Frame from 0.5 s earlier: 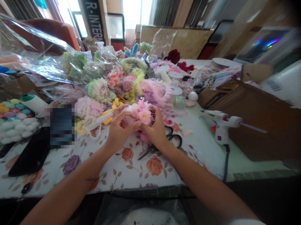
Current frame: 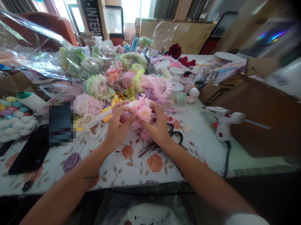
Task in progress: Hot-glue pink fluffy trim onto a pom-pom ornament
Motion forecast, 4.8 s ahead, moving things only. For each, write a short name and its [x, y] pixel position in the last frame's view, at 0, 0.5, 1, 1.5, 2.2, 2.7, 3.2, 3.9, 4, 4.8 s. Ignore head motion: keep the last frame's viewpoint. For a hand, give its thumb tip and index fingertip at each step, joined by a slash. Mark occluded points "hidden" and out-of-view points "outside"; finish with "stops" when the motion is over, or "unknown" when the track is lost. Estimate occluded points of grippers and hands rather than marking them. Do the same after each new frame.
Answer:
pink fluffy pom-pom ornament: [139, 112] [138, 113] [137, 113] [136, 113] [134, 112] [122, 107] [126, 107] [129, 109] stops
left hand: [137, 113]/[135, 115] [134, 113]/[133, 112] [137, 113]/[131, 105] [137, 113]/[127, 101] [134, 111]/[128, 102] [120, 102]/[116, 98] [122, 103]/[118, 98] [131, 110]/[118, 102] [132, 111]/[118, 102] [124, 105]/[123, 101]
right hand: [140, 119]/[145, 103] [139, 118]/[145, 103] [143, 116]/[146, 105] [140, 116]/[144, 104] [140, 118]/[143, 103] [225, 123]/[227, 119] [147, 121]/[156, 101] [136, 108]/[138, 103] [137, 107]/[138, 102] [138, 109]/[139, 100]

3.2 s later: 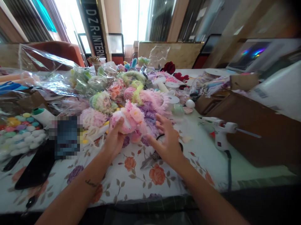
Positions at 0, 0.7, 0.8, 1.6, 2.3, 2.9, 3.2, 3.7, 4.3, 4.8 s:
left hand: [124, 117]/[120, 112] [132, 123]/[121, 115] [133, 124]/[121, 116] [126, 118]/[125, 115] [132, 125]/[131, 117] [132, 126]/[130, 118] [132, 128]/[128, 116] [131, 124]/[128, 118] [129, 124]/[126, 120] [130, 125]/[125, 119]
right hand: [147, 133]/[154, 115] [137, 121]/[138, 116] [138, 120]/[138, 115] [139, 122]/[139, 114] [139, 124]/[137, 124] [135, 129]/[131, 130] [135, 128]/[132, 126] [135, 130]/[127, 130] [135, 131]/[127, 125] [136, 131]/[128, 126]

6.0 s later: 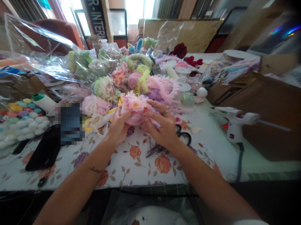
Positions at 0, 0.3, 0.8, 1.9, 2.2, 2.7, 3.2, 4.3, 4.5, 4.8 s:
pink fluffy pom-pom ornament: [134, 109] [132, 110] [132, 109] [134, 108] [134, 109] [134, 109] [134, 109] [145, 115] stops
white hot glue gun: [236, 121] [236, 121] [237, 118] [165, 131] [167, 131] [166, 132] [169, 133] [171, 101] [172, 103] [170, 104]
left hand: [136, 113]/[130, 104] [133, 110]/[126, 105] [133, 111]/[125, 104] [136, 113]/[127, 102] [137, 113]/[127, 102] [137, 113]/[128, 103] [136, 113]/[127, 104] [140, 114]/[138, 105] [141, 113]/[139, 106] [139, 112]/[142, 109]
right hand: [149, 117]/[142, 115] [223, 129]/[234, 128] [220, 127]/[232, 134] [150, 138]/[150, 143] [152, 138]/[155, 151] [153, 138]/[154, 152] [154, 140]/[156, 150] [159, 105]/[160, 109] [159, 108]/[158, 113] [157, 111]/[157, 116]

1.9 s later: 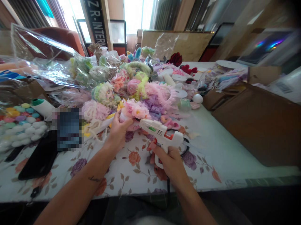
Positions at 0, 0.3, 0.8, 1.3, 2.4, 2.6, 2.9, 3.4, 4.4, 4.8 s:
pink fluffy pom-pom ornament: [133, 114] [133, 114] [133, 114] [133, 115] [144, 120] [144, 121] [144, 122] [143, 126] [144, 129] [143, 129]
white hot glue gun: [164, 137] [166, 138] [165, 138] [168, 139] [170, 108] [170, 110] [168, 110] [168, 112] [169, 114] [168, 115]
left hand: [135, 119]/[127, 108] [136, 119]/[127, 107] [136, 119]/[127, 108] [136, 118]/[127, 109] [139, 120]/[137, 111] [140, 119]/[138, 112] [138, 117]/[141, 114] [146, 128]/[140, 117] [146, 127]/[146, 119] [150, 131]/[147, 117]
right hand: [149, 144]/[150, 149] [152, 144]/[154, 156] [152, 144]/[154, 157] [153, 146]/[155, 156] [158, 111]/[158, 115] [157, 114]/[157, 119] [156, 117]/[156, 121] [156, 120]/[152, 118] [155, 121]/[153, 119] [154, 123]/[153, 124]

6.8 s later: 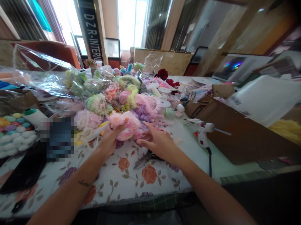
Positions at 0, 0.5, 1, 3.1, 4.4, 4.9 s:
pink fluffy pom-pom ornament: [125, 126] [129, 129] [133, 129] [136, 127] [128, 126] [129, 126]
left hand: [129, 124]/[125, 119] [131, 130]/[130, 124] [122, 121]/[123, 122] [124, 122]/[125, 122] [132, 139]/[128, 124] [136, 138]/[134, 127]
right hand: [139, 139]/[141, 124] [124, 140]/[126, 126] [129, 137]/[128, 125] [138, 135]/[132, 124] [135, 131]/[132, 131] [137, 134]/[128, 133]

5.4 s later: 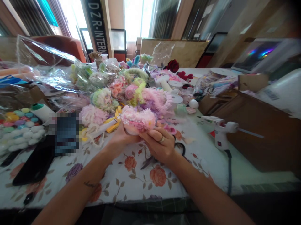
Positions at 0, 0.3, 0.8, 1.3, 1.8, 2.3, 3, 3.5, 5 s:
pink fluffy pom-pom ornament: [138, 122] [139, 124] [135, 125] [131, 123] [134, 125] [136, 125] [133, 121] [135, 122] [129, 122]
right hand: [146, 135]/[136, 133] [146, 136]/[138, 137] [141, 137]/[135, 139] [142, 131]/[138, 130] [142, 132]/[137, 133] [143, 134]/[137, 135] [143, 130]/[139, 129] [144, 132]/[136, 129] [136, 125]/[140, 130]

